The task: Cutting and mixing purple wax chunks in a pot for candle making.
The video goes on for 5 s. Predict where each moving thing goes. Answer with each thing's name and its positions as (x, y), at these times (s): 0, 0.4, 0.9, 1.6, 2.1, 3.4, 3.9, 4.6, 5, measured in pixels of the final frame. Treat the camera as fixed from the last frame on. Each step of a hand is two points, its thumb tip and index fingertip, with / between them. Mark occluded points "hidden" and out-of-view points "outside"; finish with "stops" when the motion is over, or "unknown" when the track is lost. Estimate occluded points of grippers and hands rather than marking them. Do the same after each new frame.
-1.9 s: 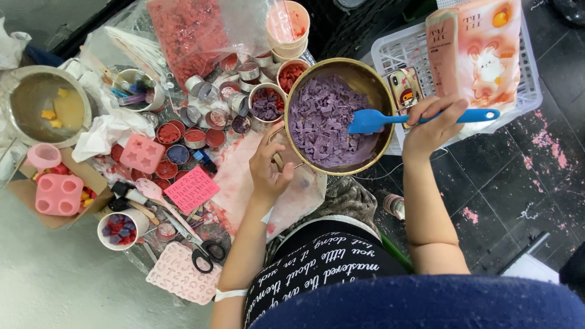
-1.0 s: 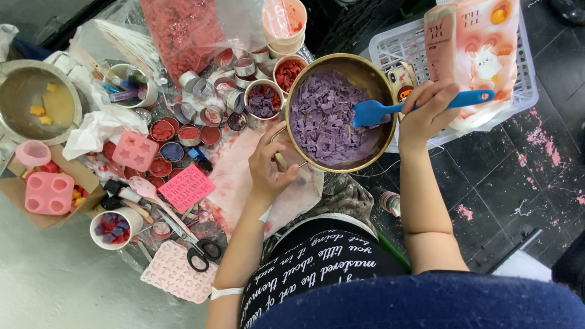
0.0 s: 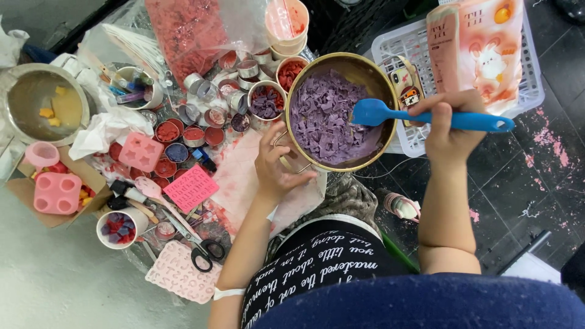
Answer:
blue silicone spatula: (425, 118) (392, 165) (396, 159) (397, 152) (397, 159) (419, 113) (400, 121) (421, 123) (412, 125)
left hand: (316, 173)/(284, 141) (317, 171)/(285, 149) (316, 170)/(285, 152) (313, 168)/(284, 145) (314, 169)/(284, 150) (311, 163)/(282, 141) (308, 161)/(279, 141) (315, 167)/(286, 144) (312, 165)/(284, 145)
right hand: (447, 102)/(438, 108) (407, 155)/(395, 160) (423, 159)/(399, 158) (421, 142)/(397, 151) (420, 166)/(393, 157) (444, 90)/(418, 107) (410, 100)/(394, 120) (450, 105)/(434, 116) (433, 106)/(413, 122)

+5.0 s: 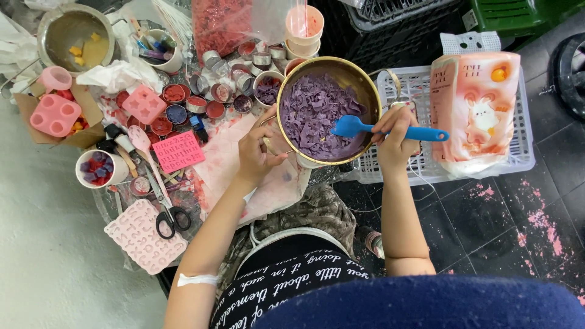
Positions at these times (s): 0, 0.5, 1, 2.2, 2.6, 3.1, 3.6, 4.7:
blue silicone spatula: (387, 131) (392, 119) (389, 118) (370, 117) (361, 143) (393, 146) (340, 154) (380, 139)
left hand: (289, 151)/(268, 130) (287, 152)/(267, 127) (288, 139)/(269, 126) (288, 137)/(272, 124) (290, 143)/(272, 127) (291, 154)/(271, 127) (298, 158)/(275, 137) (298, 158)/(275, 134)
right hand: (406, 114)/(388, 129) (409, 99)/(396, 115) (475, 96)/(438, 113) (423, 91)/(399, 108) (403, 138)/(380, 146) (457, 151)/(428, 146) (363, 182)/(342, 160) (436, 173)/(398, 147)

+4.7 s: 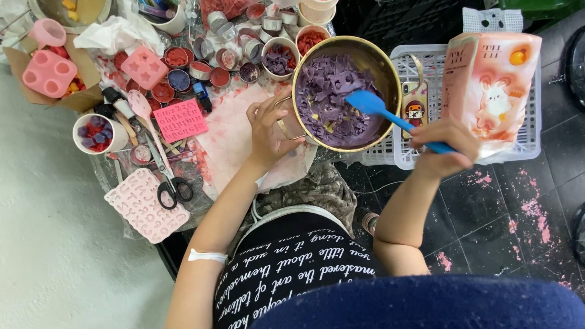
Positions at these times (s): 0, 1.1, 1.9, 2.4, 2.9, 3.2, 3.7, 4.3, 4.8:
blue silicone spatula: (400, 123) (410, 131) (422, 104) (406, 100) (415, 96) (398, 98) (411, 104) (400, 110) (420, 100)
gold metal pot: (346, 94) (338, 84) (339, 86) (337, 87) (338, 88) (336, 88) (340, 92) stops
right hand: (461, 165)/(417, 134) (491, 166)/(436, 142) (489, 96)/(439, 102) (473, 79)/(421, 101) (487, 67)/(436, 94) (466, 67)/(420, 95) (482, 84)/(431, 105) (459, 102)/(415, 112) (445, 77)/(452, 78)

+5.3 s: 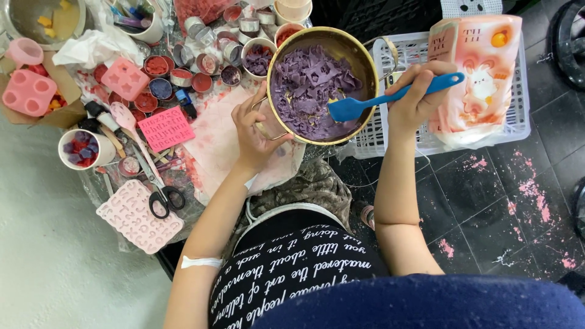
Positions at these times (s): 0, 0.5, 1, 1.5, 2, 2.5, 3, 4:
blue silicone spatula: (393, 97) (393, 90) (391, 94) (376, 101) (391, 100) (385, 95) (381, 84) (354, 71)
right hand: (431, 69)/(420, 69) (434, 61)/(419, 62) (432, 66)/(412, 75) (414, 79)/(394, 87) (435, 87)/(408, 87) (426, 77)/(398, 81) (414, 51)/(391, 71) (352, 38)/(346, 74)

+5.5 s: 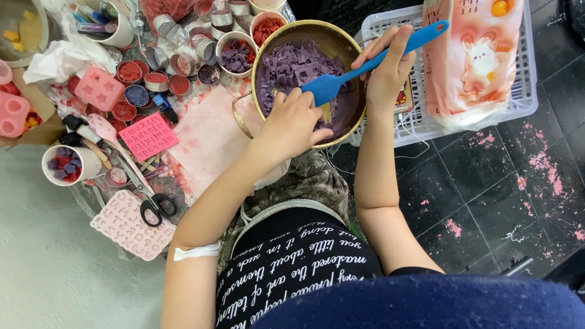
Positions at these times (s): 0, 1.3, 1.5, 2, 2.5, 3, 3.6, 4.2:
blue silicone spatula: (371, 65) (383, 68) (383, 63) (389, 61) (387, 69) (366, 96) (415, 100) (402, 69)
purple wax chunks: (297, 73) (293, 67) (297, 71) (297, 77) (293, 78) (294, 82) (294, 76) (292, 88)
left hand: (327, 135)/(315, 119) (326, 102)/(320, 96) (320, 87)/(312, 82) (288, 64)/(289, 67) (274, 59)/(283, 60) (281, 62)/(285, 56) (317, 103)/(311, 88) (260, 108)/(233, 77)
right hand: (409, 32)/(375, 55) (428, 43)/(395, 58) (436, 48)/(401, 56) (445, 55)/(412, 55) (439, 64)/(408, 63) (402, 84)/(377, 89) (464, 98)/(430, 92) (446, 51)/(437, 51)

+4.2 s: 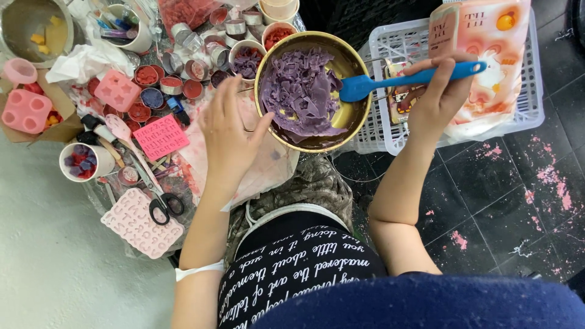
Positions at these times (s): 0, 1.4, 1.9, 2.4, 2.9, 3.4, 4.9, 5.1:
blue silicone spatula: (408, 80) (358, 44) (392, 43) (365, 32) (345, 34) (342, 42) (403, 99) (391, 100)
gold metal pot: (313, 91) (315, 93) (317, 99) (318, 96) (317, 96) (318, 95) (318, 101) (318, 103)
purple wax chunks: (301, 93) (296, 95) (300, 101) (300, 99) (301, 97) (303, 93) (306, 123) (315, 122)
left hand: (269, 112)/(245, 81) (272, 113)/(258, 77) (271, 111)/(263, 76) (272, 110)/(263, 74) (273, 110)/(263, 73) (273, 110)/(263, 72) (330, 70)/(329, 70) (328, 65)/(330, 65)
right hand: (451, 63)/(442, 63) (373, 19)/(366, 26) (421, 20)/(419, 20) (391, 4)/(383, 10) (360, 12)/(352, 19) (350, 26)/(344, 33) (438, 87)/(424, 86) (433, 86)/(418, 85)

